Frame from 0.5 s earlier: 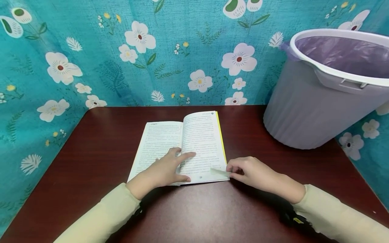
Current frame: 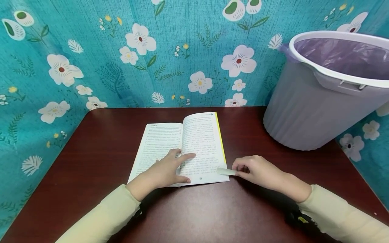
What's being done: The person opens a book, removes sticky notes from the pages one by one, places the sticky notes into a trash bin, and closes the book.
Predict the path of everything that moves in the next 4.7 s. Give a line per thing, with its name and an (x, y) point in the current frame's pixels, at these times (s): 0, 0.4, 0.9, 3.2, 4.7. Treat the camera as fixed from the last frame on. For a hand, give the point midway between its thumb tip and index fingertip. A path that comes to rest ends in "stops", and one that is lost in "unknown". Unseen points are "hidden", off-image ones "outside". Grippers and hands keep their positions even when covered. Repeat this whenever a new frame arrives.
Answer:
pale sticky note strip: (227, 172) (230, 166) (239, 148) hidden hidden
right hand: (239, 175) (242, 167) (253, 149) unknown

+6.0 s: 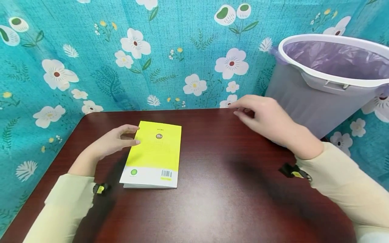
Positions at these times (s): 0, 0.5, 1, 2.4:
yellow paperback book: (154, 153) (155, 155) (156, 156) (189, 157)
left hand: (141, 135) (145, 142) (148, 144) (173, 149)
right hand: (236, 111) (210, 133) (195, 140) (200, 144)

